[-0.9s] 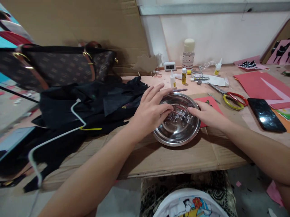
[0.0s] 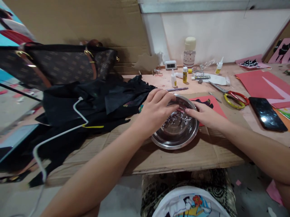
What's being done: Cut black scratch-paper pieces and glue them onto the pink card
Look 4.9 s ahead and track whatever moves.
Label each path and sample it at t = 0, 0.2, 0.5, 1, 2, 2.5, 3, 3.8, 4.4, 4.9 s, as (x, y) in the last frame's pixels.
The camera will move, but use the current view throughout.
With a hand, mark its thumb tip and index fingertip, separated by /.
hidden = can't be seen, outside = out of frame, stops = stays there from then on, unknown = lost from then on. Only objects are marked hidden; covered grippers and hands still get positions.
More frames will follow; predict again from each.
steel bowl: (175, 122) (174, 123) (174, 124) (175, 121) (177, 122) (177, 122) (177, 122) (176, 120) (140, 73) (143, 74)
small pink paper strip: hidden hidden hidden (177, 105) (176, 104) (179, 105) (182, 110) hidden hidden hidden
left hand: (177, 108)/(177, 108) (177, 109)/(175, 110) (178, 110)/(176, 111) (174, 105)/(174, 108) (175, 104)/(174, 107) (178, 106)/(177, 109) (180, 112)/(180, 114) (164, 113)/(165, 110) (132, 81)/(132, 83) unknown
right hand: (184, 110)/(179, 109) (183, 111)/(178, 110) (183, 112)/(178, 111) (184, 110)/(178, 106) (185, 108)/(183, 97) (181, 115)/(179, 118) (184, 109)/(182, 110) (199, 93)/(197, 97) (202, 93)/(200, 97) (197, 95)/(196, 99)

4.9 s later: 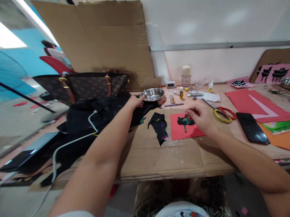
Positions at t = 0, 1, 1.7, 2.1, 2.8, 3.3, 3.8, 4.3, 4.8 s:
small pink paper strip: hidden (178, 120) (181, 136) (183, 145) (184, 147) (182, 143) stops
white nozzle glue bottle with yellow label: (172, 97) (172, 97) (172, 97) (172, 97) (172, 97) (172, 96) (178, 106) (187, 126) (183, 128)
right hand: (186, 111)/(185, 114) (179, 118)/(181, 119) (186, 126)/(183, 119) (188, 121)/(184, 115) (181, 118)/(179, 112) (168, 100)/(170, 97) (177, 105)/(178, 105) (181, 125)/(186, 126) (179, 123)/(183, 132)

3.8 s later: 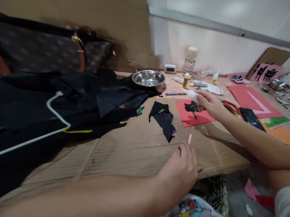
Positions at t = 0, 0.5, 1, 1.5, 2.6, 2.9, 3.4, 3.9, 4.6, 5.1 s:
white nozzle glue bottle with yellow label: (193, 96) (209, 121) (204, 123) (206, 122) (201, 126) (201, 125) (203, 123) (201, 122) stops
left hand: (199, 165)/(192, 147) (202, 169)/(195, 151) (204, 168)/(196, 152) (199, 165)/(198, 151) (199, 167)/(200, 152) (202, 166)/(199, 150) stops
right hand: (193, 95)/(190, 95) (199, 119)/(202, 121) (200, 118)/(199, 127) (196, 127)/(200, 123) (190, 131)/(193, 131) (191, 131)/(193, 130) (198, 123)/(196, 129) (195, 120)/(196, 129) (194, 121)/(196, 131) (193, 122)/(196, 131)

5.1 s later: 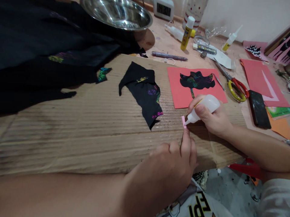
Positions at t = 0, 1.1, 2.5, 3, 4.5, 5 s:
right hand: (191, 105)/(193, 116) (192, 106)/(191, 116) (190, 117)/(194, 113) (197, 110)/(193, 115) (192, 106)/(193, 116) (192, 104)/(194, 117)

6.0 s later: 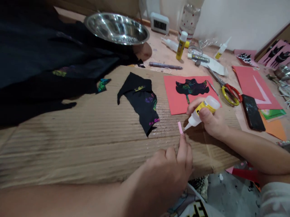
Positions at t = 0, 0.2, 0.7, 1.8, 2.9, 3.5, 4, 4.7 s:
white nozzle glue bottle with yellow label: (203, 112) (201, 110) (204, 114) (197, 116) (197, 115) (196, 113) (197, 117) (198, 122)
right hand: (200, 109)/(190, 114) (212, 101)/(189, 112) (192, 111)/(195, 112) (184, 114)/(187, 119) (183, 114)/(187, 119) (184, 110)/(188, 118) (181, 117)/(186, 121) (179, 127)/(184, 127)

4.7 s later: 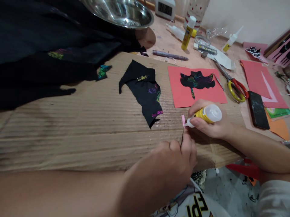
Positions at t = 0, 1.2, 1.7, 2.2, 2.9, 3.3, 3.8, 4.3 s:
white nozzle glue bottle with yellow label: (205, 116) (203, 111) (209, 109) (204, 108) (209, 105) (205, 105) stops
right hand: (184, 120)/(189, 121) (183, 116)/(187, 114) (192, 111)/(192, 110) (190, 109)/(189, 108) (194, 104)/(192, 108) (191, 104)/(192, 108) (193, 101)/(193, 106) (193, 101)/(192, 107)

